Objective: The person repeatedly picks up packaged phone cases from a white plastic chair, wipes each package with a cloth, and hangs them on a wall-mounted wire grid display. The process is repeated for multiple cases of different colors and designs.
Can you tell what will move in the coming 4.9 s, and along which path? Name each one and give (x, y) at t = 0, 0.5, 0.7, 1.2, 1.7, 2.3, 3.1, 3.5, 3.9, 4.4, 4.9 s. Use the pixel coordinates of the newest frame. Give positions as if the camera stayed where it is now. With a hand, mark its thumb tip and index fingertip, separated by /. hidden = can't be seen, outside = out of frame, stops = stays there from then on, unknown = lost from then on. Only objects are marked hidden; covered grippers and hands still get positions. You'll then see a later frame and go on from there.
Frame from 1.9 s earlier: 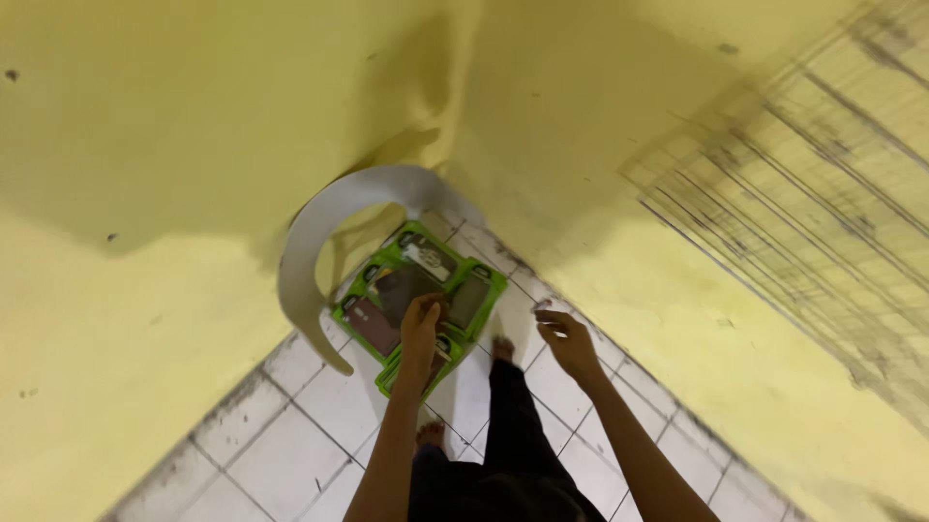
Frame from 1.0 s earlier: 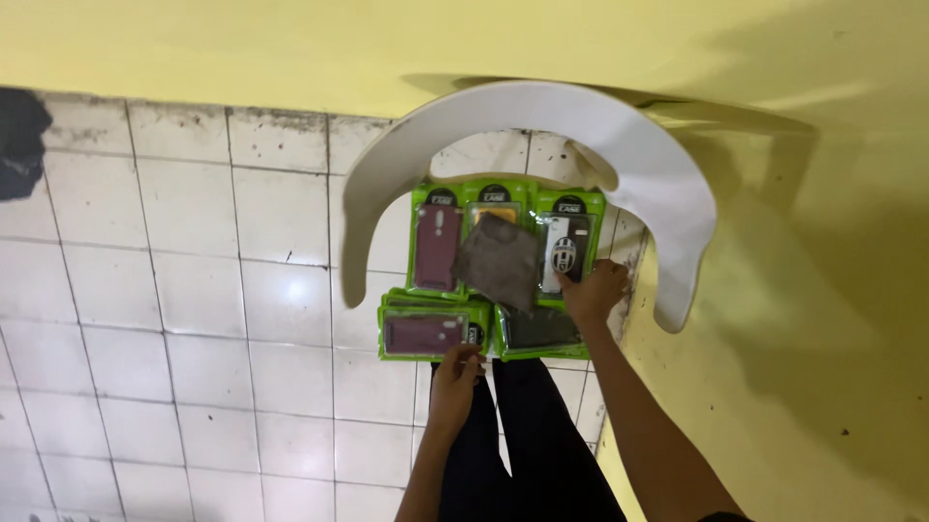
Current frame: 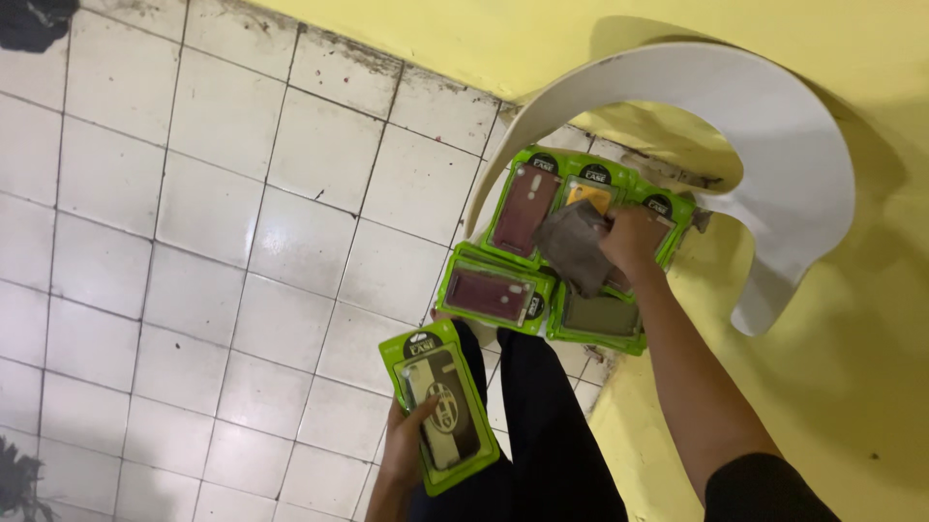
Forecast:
packaged black-and-white Juventus phone case: (440, 406) (469, 423) (446, 453) outside (238, 520) outside (520, 474) (459, 401) (470, 452) (416, 515) outside
gray-brown wiping cloth: (576, 246) (539, 466) outside outside outside outside outside (572, 391) (561, 290) (598, 310) (579, 341)
left hand: (435, 401)/(431, 381) (441, 387)/(477, 376) (403, 423)/(460, 392) outside outside outside/(299, 519) (443, 430)/(400, 402) (432, 398)/(417, 378) (445, 435)/(433, 417) (392, 496)/(391, 463) outside
right hand: (595, 232)/(605, 221) (526, 502)/(542, 449) outside outside outside outside (567, 501)/(570, 467) (582, 375)/(574, 370) (573, 298)/(572, 287) (573, 332)/(565, 325) outside

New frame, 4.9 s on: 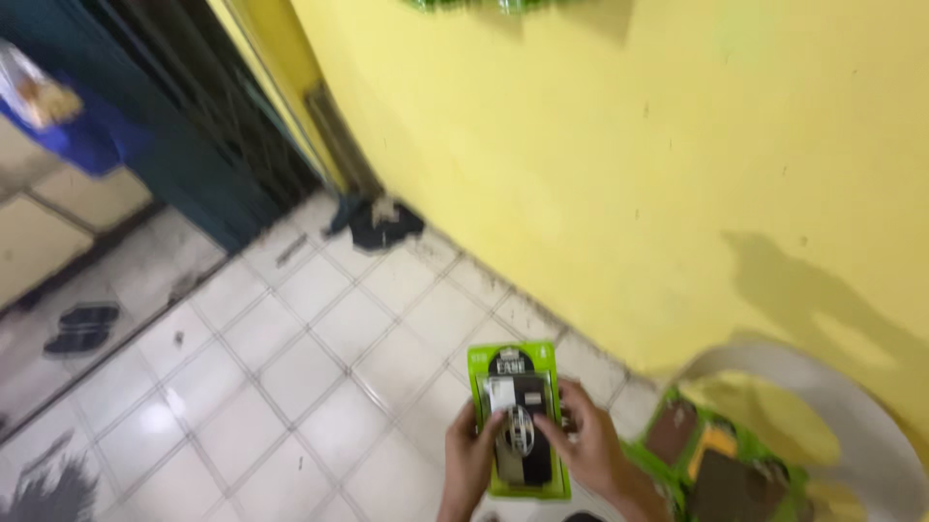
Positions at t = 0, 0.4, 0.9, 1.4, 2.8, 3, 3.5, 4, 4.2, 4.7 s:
packaged black-and-white Juventus phone case: (518, 421) (513, 317) outside hidden hidden hidden hidden hidden hidden hidden
gray-brown wiping cloth: (733, 490) (733, 490) (733, 490) (733, 490) (733, 490) (733, 490) (733, 490) (724, 469) (727, 472) outside
packaged maroon phone case: (653, 486) (653, 486) (653, 486) (653, 486) (653, 486) (653, 486) (653, 486) (653, 486) (631, 474) (642, 493)
left hand: (502, 419)/(497, 399) (505, 320)/(479, 268) outside unknown
right hand: (538, 420)/(544, 382) (535, 318)/(567, 269) outside unknown

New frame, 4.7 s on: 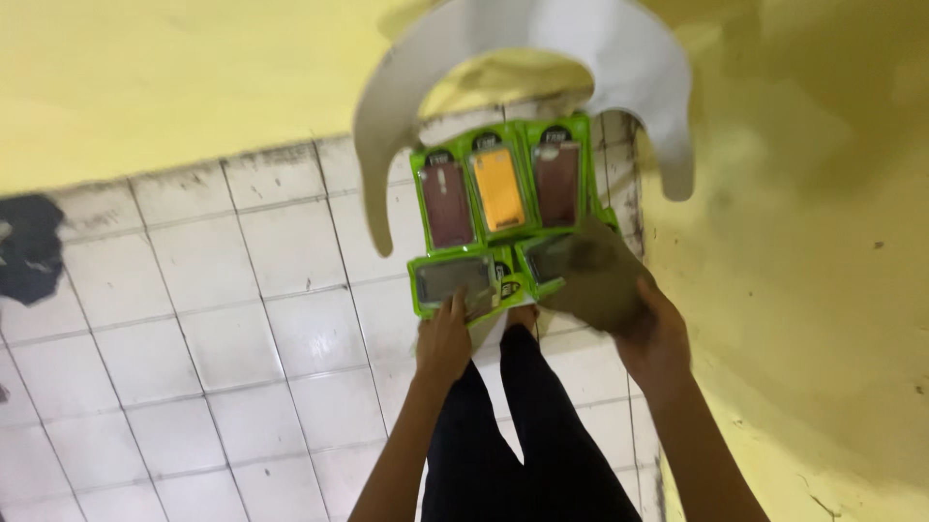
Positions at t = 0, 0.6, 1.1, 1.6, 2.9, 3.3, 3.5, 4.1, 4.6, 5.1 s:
gray-brown wiping cloth: (595, 278) outside (509, 466) outside (421, 475) (409, 510) (518, 381) (540, 258) (554, 213) (554, 213)
packaged maroon phone case: (476, 310) (497, 310) (519, 299) (492, 323) (459, 335) (454, 323) (448, 331) (489, 353) (503, 378) (332, 398)
left hand: (461, 328)/(460, 290) (440, 384)/(493, 367) (503, 468)/(466, 376) (423, 419)/(484, 386) (418, 390)/(475, 325) (430, 361)/(453, 287) (461, 349)/(460, 282) (476, 339)/(441, 320) (472, 388)/(440, 360) (236, 498)/(208, 468)
right hand: (636, 291)/(618, 272) outside (528, 450)/(518, 384) outside/(636, 481) outside/(349, 489) outside/(370, 520) (526, 434)/(513, 417) (556, 241)/(547, 235) (542, 273)/(536, 270) (262, 462)/(297, 448)

